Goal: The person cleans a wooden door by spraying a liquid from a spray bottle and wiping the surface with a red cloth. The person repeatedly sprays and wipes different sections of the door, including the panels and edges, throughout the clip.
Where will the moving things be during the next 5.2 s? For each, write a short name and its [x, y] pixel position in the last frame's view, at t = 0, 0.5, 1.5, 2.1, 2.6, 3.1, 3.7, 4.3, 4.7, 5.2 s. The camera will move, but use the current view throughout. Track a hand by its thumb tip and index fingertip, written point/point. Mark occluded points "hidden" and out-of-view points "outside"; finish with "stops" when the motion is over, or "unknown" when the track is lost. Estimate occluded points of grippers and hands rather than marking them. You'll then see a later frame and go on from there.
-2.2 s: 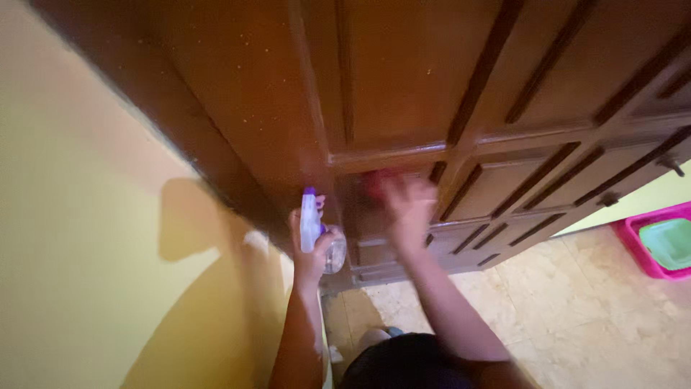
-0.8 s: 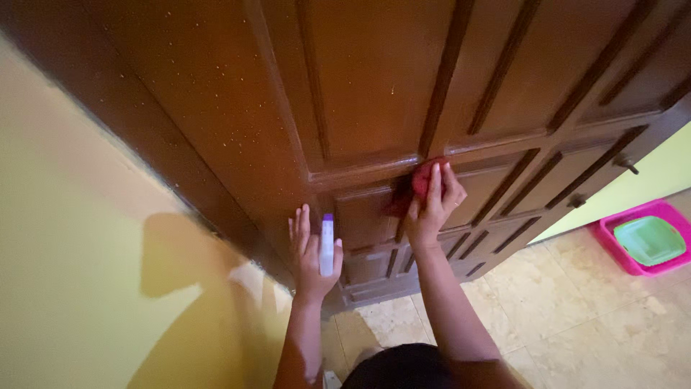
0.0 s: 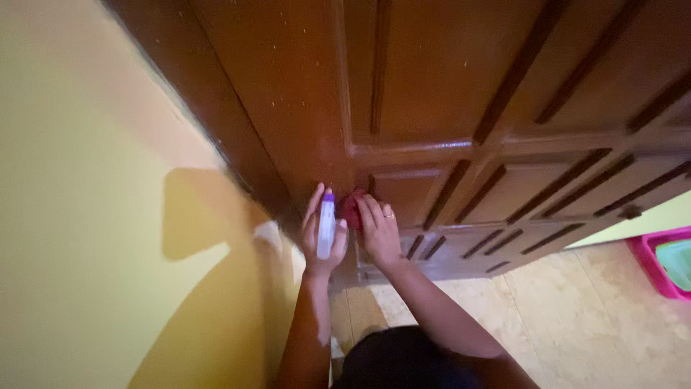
clear spray bottle with purple nozzle: [327, 229] [328, 224] [338, 231] [351, 235] [378, 235] [384, 243] [360, 251] [347, 250] [346, 248] [355, 245]
red cloth: [353, 211] [353, 201] [401, 181] [378, 193] [390, 215] [394, 233] [402, 222] [388, 189] [431, 182] [417, 175]
left hand: [342, 222]/[333, 206] [342, 216]/[334, 207] [350, 219]/[336, 199] [362, 222]/[353, 214] [390, 230]/[379, 219] [393, 235]/[384, 226] [368, 245]/[361, 230] [356, 242]/[351, 233] [358, 240]/[353, 233] [368, 241]/[361, 228]
right hand: [357, 224]/[359, 194] [356, 214]/[360, 189] [409, 193]/[401, 174] [375, 206]/[375, 182] [393, 222]/[392, 199] [394, 241]/[391, 230] [401, 234]/[404, 222] [389, 205]/[381, 188] [427, 192]/[436, 169] [409, 200]/[415, 177]

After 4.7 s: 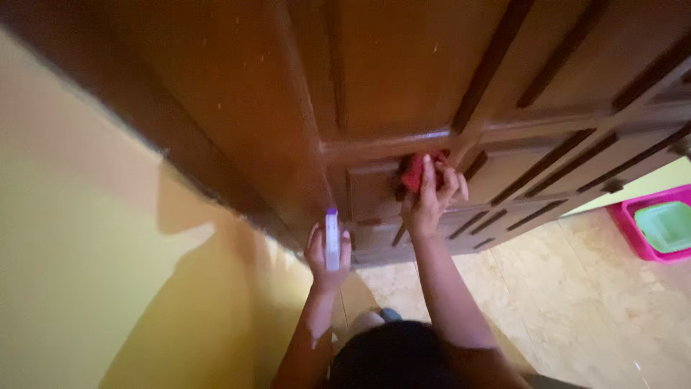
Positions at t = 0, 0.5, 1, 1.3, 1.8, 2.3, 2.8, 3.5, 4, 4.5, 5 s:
clear spray bottle with purple nozzle: [333, 242] [341, 239] [358, 234] [364, 237] [379, 238] [424, 228] [423, 232] [413, 246] [422, 245] [440, 246] [438, 242]
red cloth: [419, 173] [405, 166] [397, 189] [476, 158] [487, 172] [558, 167] [527, 185] [442, 227] [450, 220] [501, 184] [522, 168]
left hand: [344, 233]/[339, 227] [354, 234]/[347, 222] [371, 231]/[366, 213] [379, 236]/[374, 223] [394, 234]/[391, 214] [438, 225]/[435, 207] [436, 231]/[431, 205] [422, 247]/[422, 229] [435, 247]/[433, 231] [454, 243]/[453, 219] [451, 243]/[451, 227]
right hand: [415, 182]/[424, 159] [397, 191]/[402, 169] [399, 202]/[400, 185] [475, 176]/[484, 159] [496, 183]/[520, 156] [545, 165]/[560, 148] [515, 192]/[538, 183] [437, 233]/[452, 212] [447, 232]/[453, 212] [463, 198]/[482, 176] [510, 190]/[527, 167]

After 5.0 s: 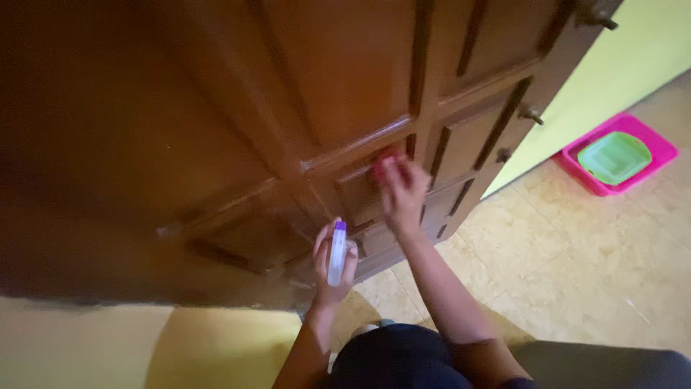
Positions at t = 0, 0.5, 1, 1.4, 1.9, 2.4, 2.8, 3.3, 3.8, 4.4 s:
clear spray bottle with purple nozzle: [338, 256] [365, 234] [368, 237] [378, 238] [438, 243] [460, 228] [463, 210] [436, 171] [440, 174] [404, 159]
red cloth: [387, 165] [480, 117] [413, 194] [419, 193] [531, 134] [530, 131] [518, 116] [598, 32] outside outside
left hand: [350, 252]/[345, 238] [371, 232]/[366, 217] [375, 233]/[366, 223] [383, 238]/[376, 220] [445, 235]/[446, 212] [471, 219]/[469, 197] [475, 199]/[469, 179] [454, 168]/[452, 147] [457, 167]/[459, 138] [415, 146]/[415, 103]
right hand: [387, 186]/[386, 164] [476, 120]/[491, 102] [407, 206]/[413, 187] [419, 206]/[419, 186] [519, 143]/[549, 124] [536, 123]/[565, 104] [516, 123]/[537, 99] [574, 62]/[602, 18] outside outside

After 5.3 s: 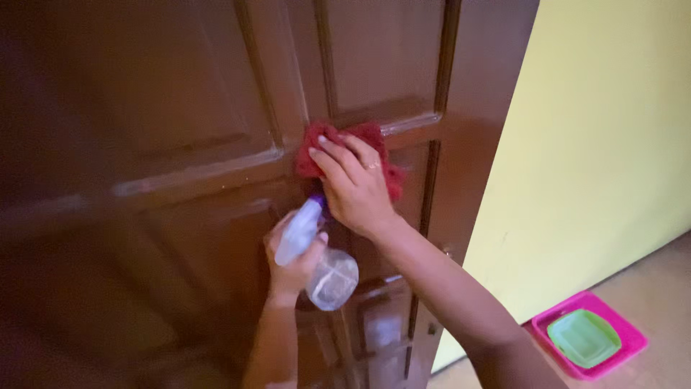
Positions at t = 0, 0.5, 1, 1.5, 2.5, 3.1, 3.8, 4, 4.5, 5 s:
clear spray bottle with purple nozzle: [318, 257] [334, 250] [261, 258] [188, 284] [119, 320] [141, 302] [136, 303] [136, 302] [156, 299] [166, 302]
red cloth: [348, 151] [358, 149] [337, 159] [297, 176] [254, 186] [268, 171] [279, 177] [233, 188] [237, 197] [296, 183]
left hand: [323, 234]/[318, 212] [335, 227]/[332, 210] [251, 228]/[247, 209] [175, 258]/[176, 246] [101, 287]/[101, 277] [121, 275]/[118, 262] [113, 275]/[102, 253] [112, 274]/[99, 248] [141, 272]/[121, 244] [164, 270]/[145, 242]
right hand: [339, 169]/[325, 151] [352, 169]/[344, 147] [325, 176]/[318, 154] [278, 188]/[256, 170] [245, 199]/[221, 189] [261, 185]/[239, 167] [274, 191]/[253, 151] [227, 210]/[207, 172] [225, 210]/[203, 167] [273, 182]/[257, 147]

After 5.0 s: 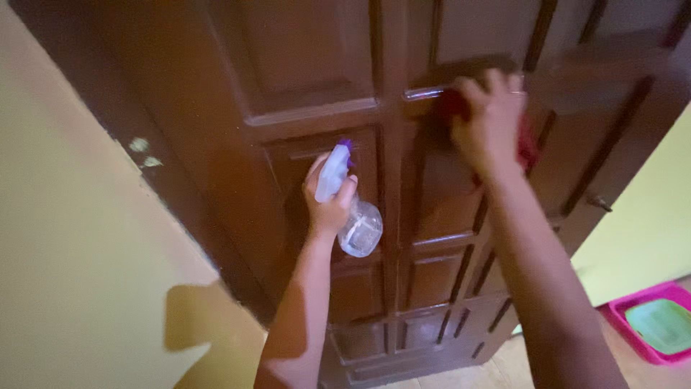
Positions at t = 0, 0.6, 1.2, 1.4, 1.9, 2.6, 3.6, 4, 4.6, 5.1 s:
clear spray bottle with purple nozzle: [349, 203] [335, 206] [273, 220] [268, 218] [268, 223] [262, 227] [257, 226] [258, 230] [257, 235] [241, 254]
red cloth: [482, 119] [516, 112] [358, 145] [316, 149] [317, 155] [295, 145] [387, 131] [287, 147] [260, 164] [240, 175]
left hand: [351, 177]/[342, 150] [343, 180]/[337, 153] [275, 191]/[267, 172] [270, 190]/[263, 165] [270, 197]/[265, 177] [266, 200]/[262, 179] [261, 201]/[258, 184] [262, 203]/[258, 185] [235, 207]/[221, 181] [221, 228]/[203, 209]
right hand: [454, 116]/[455, 79] [496, 112]/[511, 74] [335, 152]/[328, 113] [299, 151]/[283, 118] [283, 145]/[269, 118] [279, 148]/[263, 114] [366, 119]/[361, 94] [279, 155]/[260, 121] [250, 185]/[220, 167] [212, 199]/[185, 183]

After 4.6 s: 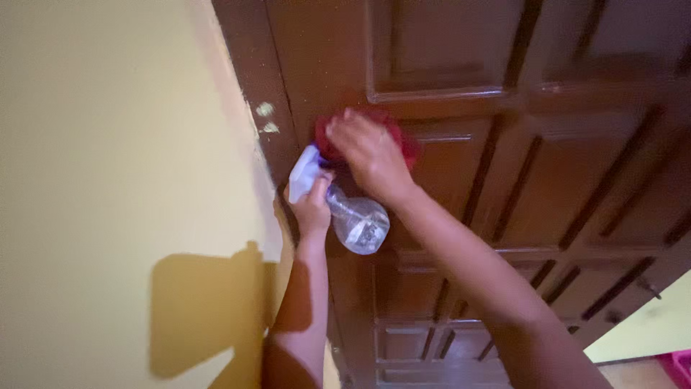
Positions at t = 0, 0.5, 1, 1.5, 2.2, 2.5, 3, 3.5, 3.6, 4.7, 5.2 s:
clear spray bottle with purple nozzle: [340, 205] [320, 221] [320, 237] [379, 231] [369, 225] [368, 227] [362, 237] [359, 260] [357, 263] [349, 298] [362, 307]
red cloth: [365, 136] [343, 145] [356, 170] [397, 152] [487, 115] [497, 112] [455, 178] [443, 231] [437, 248] [424, 264] [395, 260]
left hand: [325, 175]/[315, 150] [306, 194]/[291, 174] [317, 220]/[309, 211] [387, 226]/[379, 220] [379, 222]/[375, 217] [376, 222]/[373, 215] [370, 230]/[367, 224] [365, 256]/[364, 248] [364, 258]/[363, 251] [356, 296]/[354, 285] [370, 304]/[366, 285]
right hand: [351, 155]/[330, 133] [314, 163]/[294, 144] [330, 190]/[311, 169] [391, 164]/[377, 138] [503, 134]/[506, 97] [511, 120]/[524, 84] [466, 182]/[468, 160] [453, 236]/[453, 217] [444, 254]/[446, 234] [429, 278]/[425, 256] [407, 276]/[395, 253]

